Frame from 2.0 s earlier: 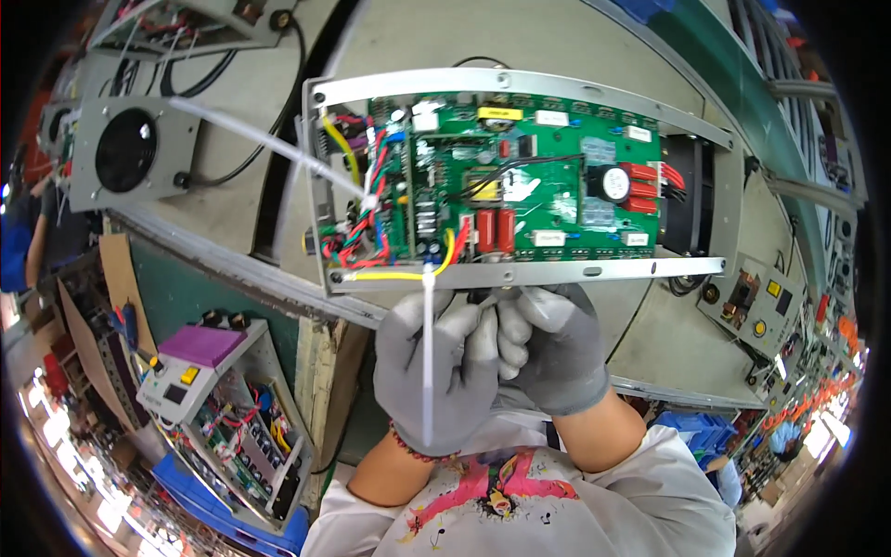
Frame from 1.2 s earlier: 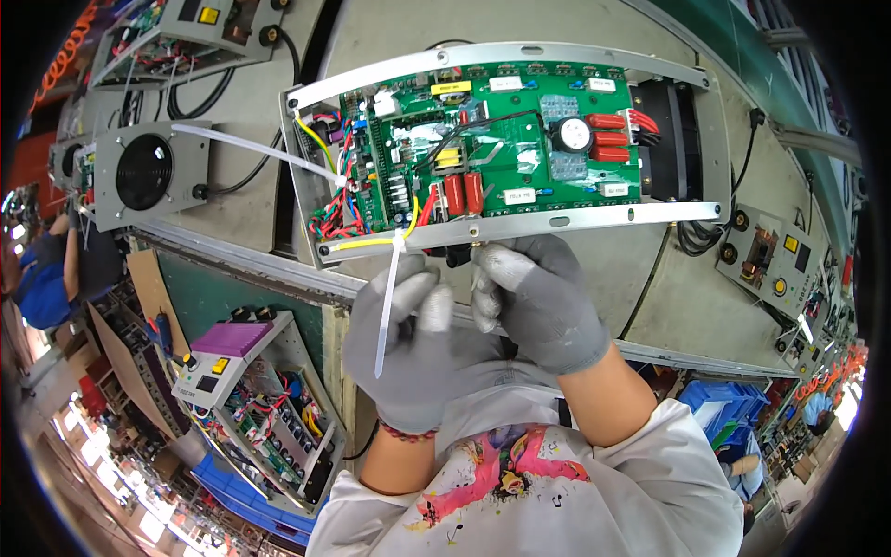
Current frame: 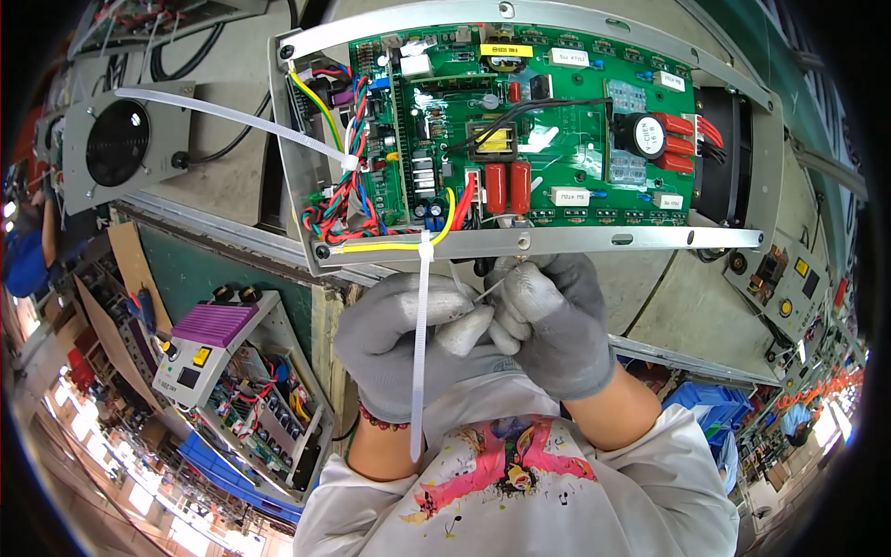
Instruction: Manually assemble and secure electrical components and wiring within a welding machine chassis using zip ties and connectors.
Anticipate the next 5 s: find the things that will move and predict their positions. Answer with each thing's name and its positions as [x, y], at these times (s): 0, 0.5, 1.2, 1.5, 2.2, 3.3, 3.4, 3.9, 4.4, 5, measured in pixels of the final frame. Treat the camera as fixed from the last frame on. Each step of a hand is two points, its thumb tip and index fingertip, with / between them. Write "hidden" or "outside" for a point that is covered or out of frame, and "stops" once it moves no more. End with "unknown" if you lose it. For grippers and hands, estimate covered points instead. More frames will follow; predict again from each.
white zip tie: [487, 291] [474, 284] [554, 266] [541, 260] [493, 209] [469, 287] [469, 287] [471, 281] [484, 268] [503, 266]
left hand: [488, 313]/[462, 299] [483, 299]/[458, 285] [434, 268]/[416, 240] [428, 246]/[422, 235] [437, 289]/[411, 281] [451, 310]/[431, 288] [449, 307]/[431, 286] [468, 297]/[446, 279] [468, 314]/[465, 304] [477, 289]/[439, 260]
right hand: [519, 272]/[498, 284] [508, 292]/[488, 296] [498, 287]/[484, 299] [490, 286]/[483, 300] [534, 251]/[494, 278] [502, 274]/[482, 269] [503, 273]/[483, 270] [495, 278]/[479, 275] [487, 286]/[479, 297] [521, 281]/[530, 272]

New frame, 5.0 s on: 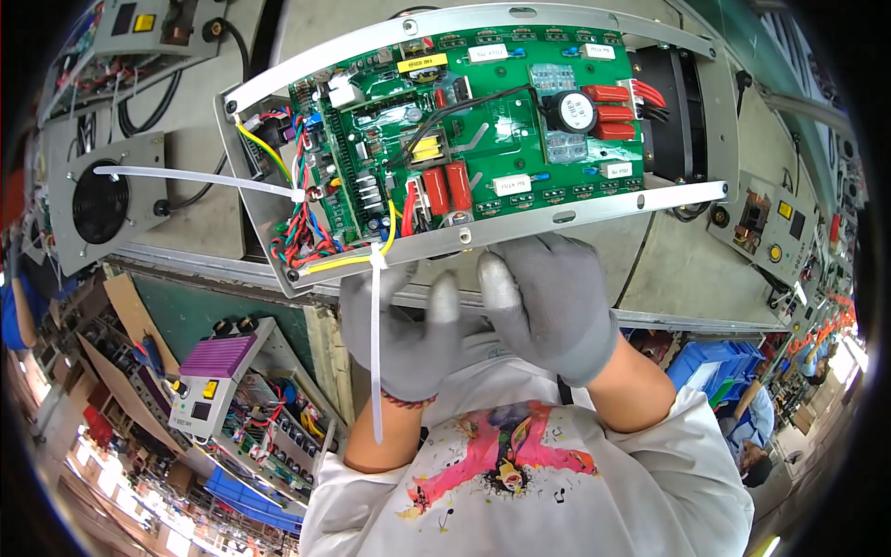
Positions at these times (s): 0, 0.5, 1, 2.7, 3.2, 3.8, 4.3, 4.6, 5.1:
white zip tie: [480, 259] [462, 263] [454, 268] [570, 252] stops
white zip tie: hidden hidden hidden hidden [664, 425] [656, 371] [586, 339] [620, 300] [593, 268]
left hand: [445, 286]/[405, 265] [438, 242]/[412, 205] [455, 243]/[402, 206] [541, 321]/[547, 300] [545, 321]/[553, 303] [634, 384]/[644, 361] [589, 354]/[584, 349] [514, 266]/[451, 238] [449, 204]/[401, 184]
right hand: [486, 272]/[495, 262] [464, 315]/[476, 299] [439, 343]/[455, 321] [657, 406]/[656, 410] [659, 429]/[659, 429] [659, 379]/[670, 374] [589, 339]/[603, 327] [591, 294]/[602, 282] [564, 251]/[572, 234]

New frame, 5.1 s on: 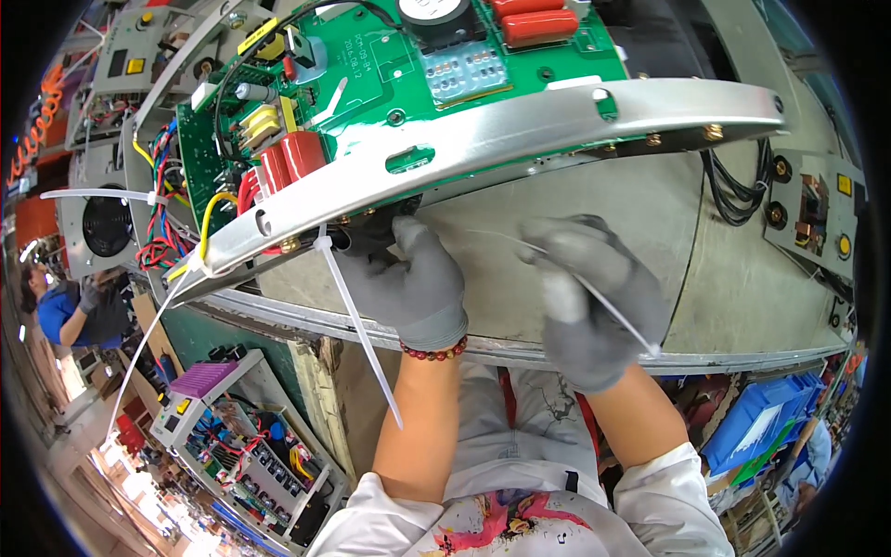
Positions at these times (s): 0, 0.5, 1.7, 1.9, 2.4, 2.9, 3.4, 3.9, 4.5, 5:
white zip tie: [592, 290] [448, 279] [499, 209] [480, 239] [394, 220] [414, 251] [417, 239] stops
left hand: [405, 221]/[350, 201] [396, 225]/[327, 207] [402, 207]/[400, 205] [402, 206]/[398, 204] [393, 247]/[387, 245] [389, 271]/[383, 267] [397, 253]/[377, 242] [392, 245]/[377, 235] [395, 251]/[381, 243] [395, 256]/[386, 243]
right hand: [547, 267]/[549, 238] [434, 255]/[423, 218] [448, 212]/[450, 186] [421, 219]/[425, 194] [421, 217]/[422, 200] [429, 240]/[440, 234] [440, 244]/[459, 249] [432, 242]/[443, 234] [439, 242]/[442, 227] [445, 252]/[432, 232]

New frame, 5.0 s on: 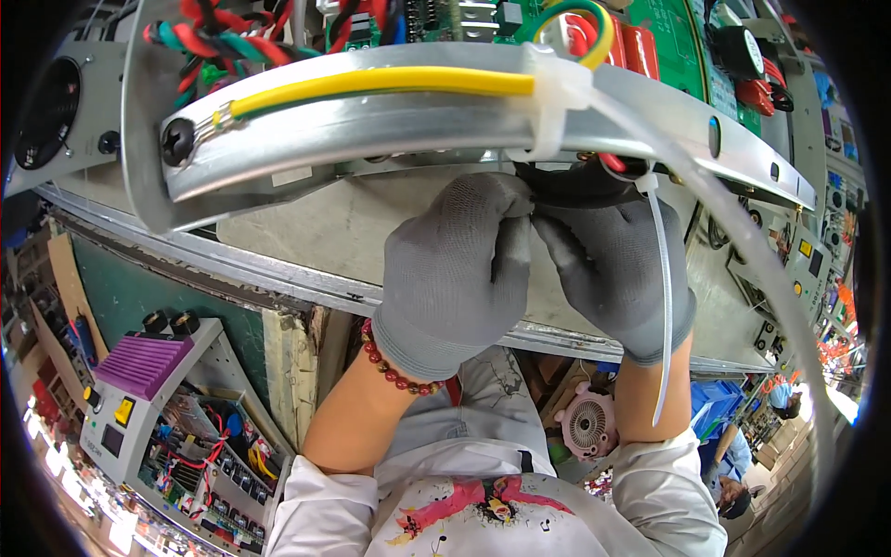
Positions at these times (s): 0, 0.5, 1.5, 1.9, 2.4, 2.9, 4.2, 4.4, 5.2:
white zip tie: [532, 209] hidden hidden [358, 197] hidden hidden hidden hidden hidden
left hand: [511, 221]/[512, 204] [473, 207]/[480, 193] [490, 172]/[496, 161] [486, 183]/[471, 173] [492, 193]/[484, 159] [479, 231]/[480, 193] [468, 193]/[465, 152] [457, 184]/[458, 150] [445, 218]/[436, 174]
right hand: [555, 228]/[555, 204] [463, 295]/[456, 274] [501, 223]/[504, 223] [531, 186]/[543, 164] [509, 191]/[522, 160] [501, 195]/[505, 181] [490, 198]/[474, 185] [485, 178]/[460, 186] [677, 415]/[675, 417]

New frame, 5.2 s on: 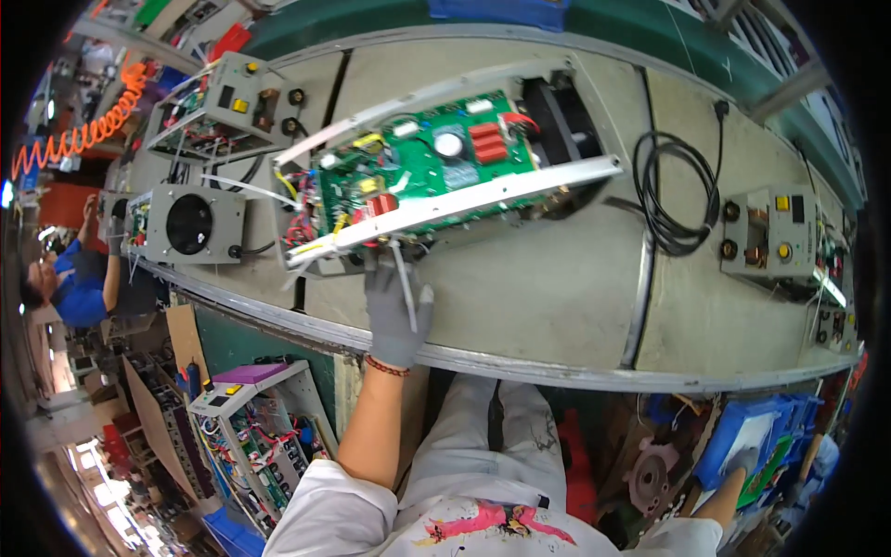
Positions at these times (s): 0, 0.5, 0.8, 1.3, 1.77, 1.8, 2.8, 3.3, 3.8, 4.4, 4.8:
white zip tie: hidden hidden hidden hidden hidden hidden [568, 273] [564, 301] [552, 226] [528, 211] hidden
left hand: [425, 289]/[413, 265] [417, 287]/[405, 262] [424, 321]/[415, 300] [476, 356]/[471, 336] [478, 348]/[476, 328] [482, 347]/[481, 326] [487, 214]/[473, 220] [502, 218]/[485, 220] [514, 225]/[511, 233] [507, 212]/[511, 213] [500, 216]/[504, 213]
right hand: [749, 448]/[748, 451] [752, 464]/[757, 459] [753, 452]/[758, 446] [760, 442]/[761, 445] [768, 458]/[770, 463] [768, 458]/[770, 463] [589, 299]/[582, 293] [576, 288]/[568, 281] [559, 254]/[567, 257] [538, 221]/[531, 220] [526, 213]/[514, 220]

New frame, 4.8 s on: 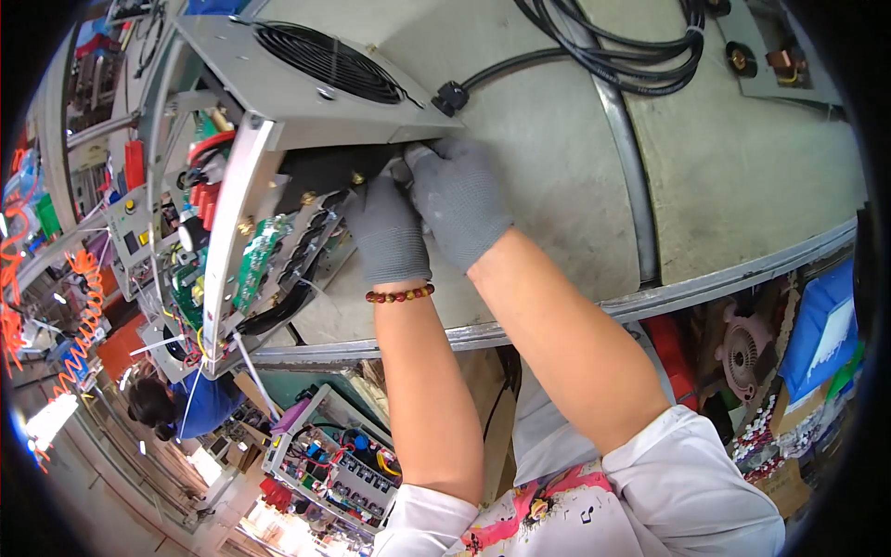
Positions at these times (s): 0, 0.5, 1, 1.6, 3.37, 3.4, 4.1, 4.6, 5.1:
left hand: [389, 171]/[398, 159] [385, 172]/[379, 151] [420, 179]/[414, 154] [414, 174]/[412, 154] [398, 180]/[409, 174] [399, 180]/[409, 174] [424, 186]/[434, 187] [413, 179]/[431, 182] [407, 169]/[412, 167]
right hand: [413, 150]/[409, 163] [420, 146]/[415, 164] [413, 173]/[422, 189] [419, 171]/[423, 185] [443, 177]/[443, 163] [443, 177]/[443, 163] [444, 186]/[444, 176] [445, 211]/[448, 199] [434, 219]/[450, 208]

